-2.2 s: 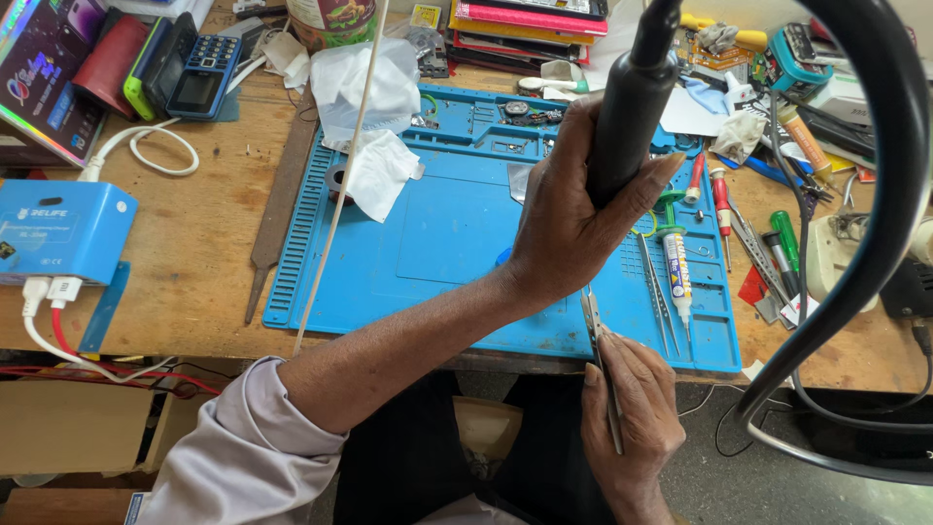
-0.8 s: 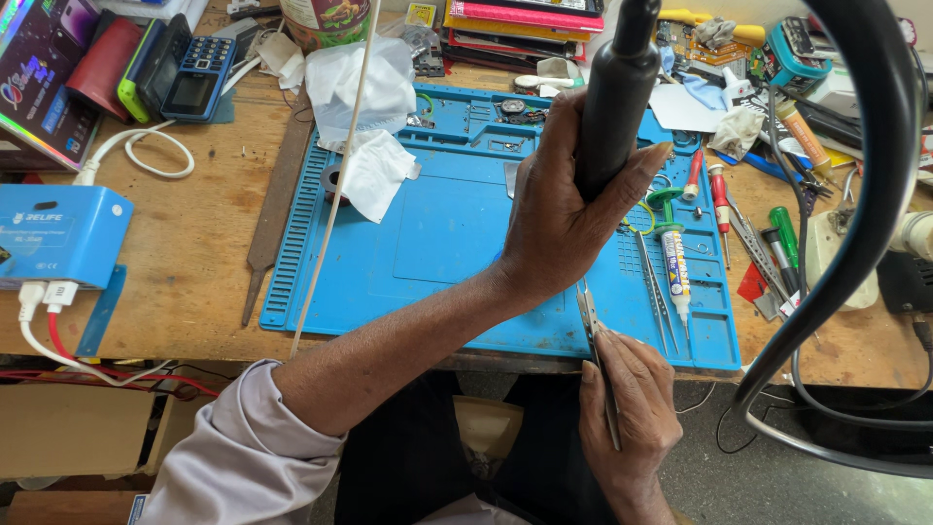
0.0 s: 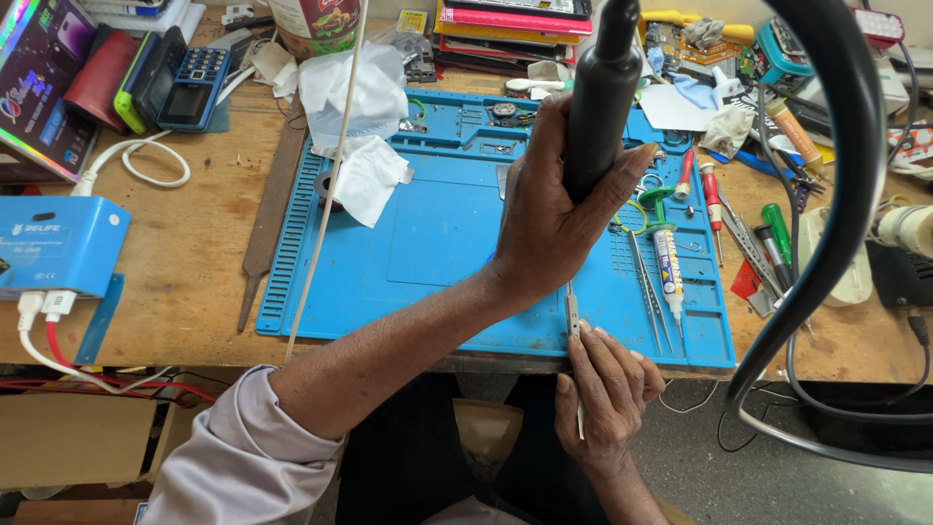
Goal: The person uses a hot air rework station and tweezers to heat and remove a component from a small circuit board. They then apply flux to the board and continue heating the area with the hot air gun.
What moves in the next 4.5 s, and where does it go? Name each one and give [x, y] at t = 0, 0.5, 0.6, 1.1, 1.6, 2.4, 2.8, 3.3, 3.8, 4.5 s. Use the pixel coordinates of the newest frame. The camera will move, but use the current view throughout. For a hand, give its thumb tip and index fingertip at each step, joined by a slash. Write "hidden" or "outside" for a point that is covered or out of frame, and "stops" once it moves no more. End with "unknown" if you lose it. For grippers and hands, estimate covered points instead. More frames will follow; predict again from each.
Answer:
black hot air gun with hose: [598, 122] [597, 125] [597, 128] [599, 133] [604, 139] stops
left hand: [643, 162]/[605, 127] [640, 165]/[603, 130] [643, 167]/[602, 129] [645, 176]/[605, 139] [649, 181]/[610, 147] [649, 186]/[611, 144] [648, 186]/[610, 142] [645, 184]/[605, 144] [649, 194]/[610, 154] [647, 188]/[609, 147]

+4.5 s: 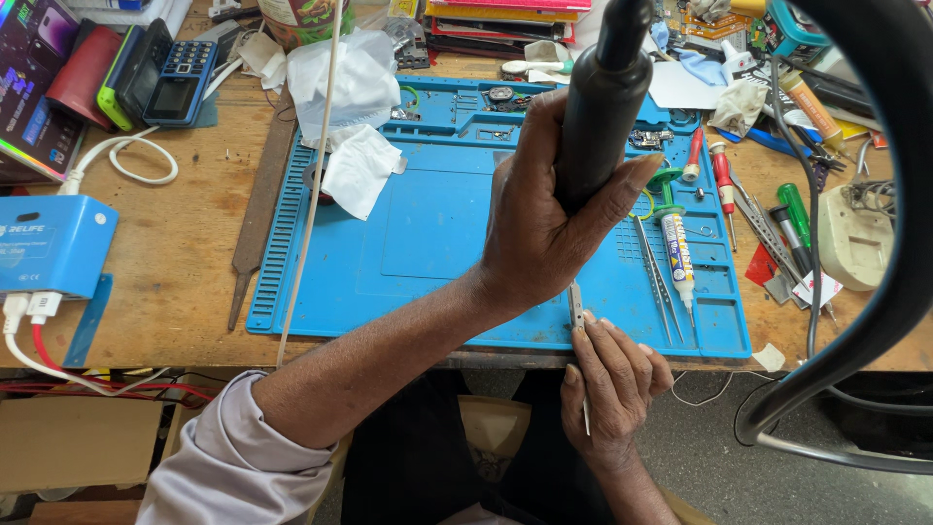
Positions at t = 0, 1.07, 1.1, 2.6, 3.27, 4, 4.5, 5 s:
black hot air gun with hose: [601, 125] [597, 120] [597, 120] [669, 110] [688, 117] [704, 129] [711, 130] [716, 134]
left hand: [645, 174]/[603, 130] [641, 168]/[599, 125] [641, 169]/[599, 125] [711, 163]/[672, 114] [726, 173]/[688, 126] [734, 185]/[704, 128] [739, 185]/[713, 129] [740, 192]/[717, 129]

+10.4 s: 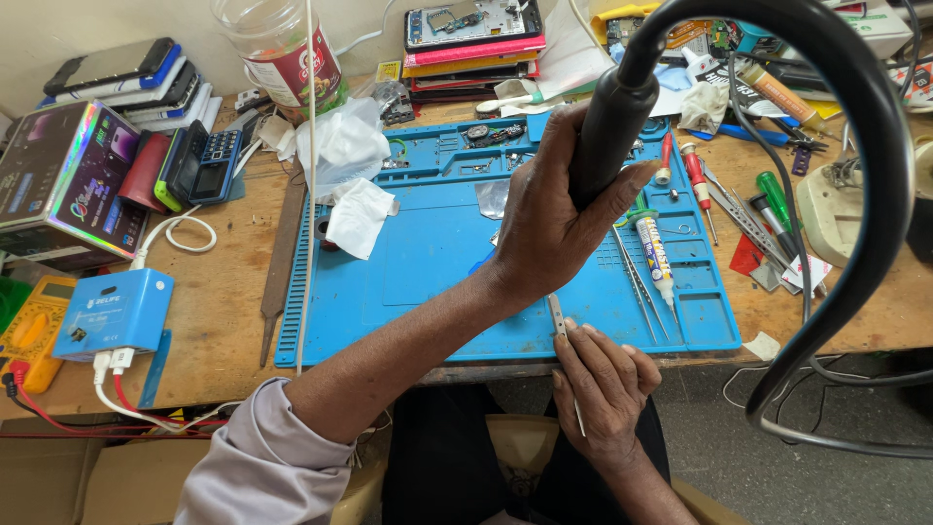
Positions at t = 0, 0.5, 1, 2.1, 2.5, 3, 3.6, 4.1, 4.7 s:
black hot air gun with hose: [609, 134] [600, 127] [593, 121] [576, 114] [568, 111] [553, 108] [546, 114] [541, 119] [540, 125]
left hand: [646, 174]/[612, 133] [638, 165]/[602, 129] [630, 159]/[596, 121] [618, 153]/[581, 119] [609, 150]/[577, 106] [593, 144]/[559, 110] [591, 149]/[551, 121] [585, 154]/[550, 120] [583, 160]/[547, 131]

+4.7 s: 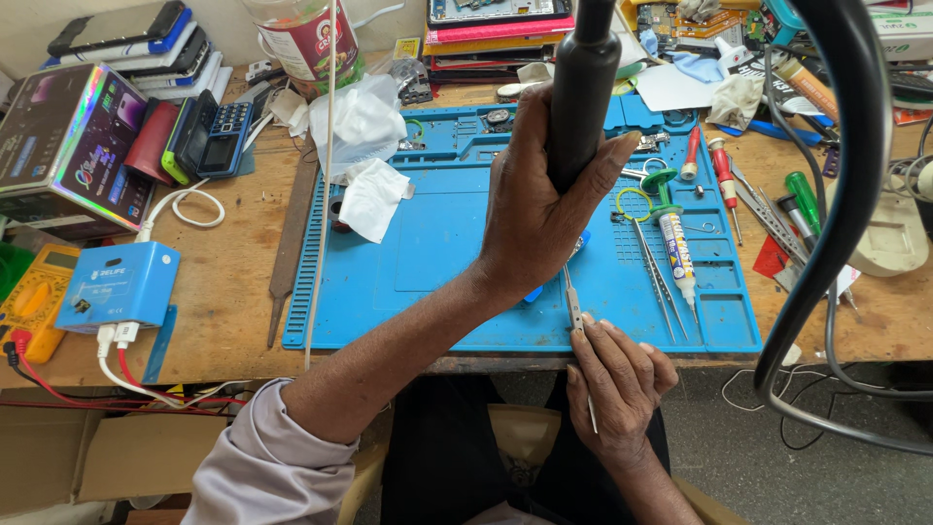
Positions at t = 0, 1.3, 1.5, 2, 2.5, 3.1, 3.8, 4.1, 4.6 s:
black hot air gun with hose: [579, 109] [476, 181] [475, 181] [481, 191] [477, 188] [488, 188] [605, 163] [609, 161] [624, 161]
left hand: [624, 150]/[586, 117] [533, 191]/[514, 183] [532, 194]/[515, 183] [540, 197]/[516, 170] [535, 192]/[513, 166] [548, 193]/[524, 176] [642, 203]/[614, 165] [642, 199]/[616, 159] [656, 199]/[628, 164]

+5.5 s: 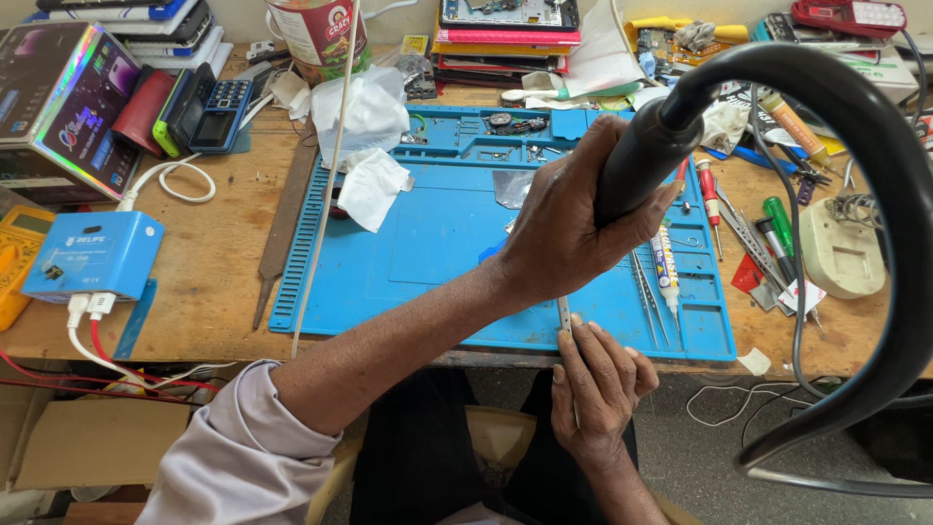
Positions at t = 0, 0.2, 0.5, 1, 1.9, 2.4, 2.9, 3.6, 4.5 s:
black hot air gun with hose: [643, 159] [642, 158] [647, 160] [648, 156] [661, 153] [660, 147] [658, 145] stops

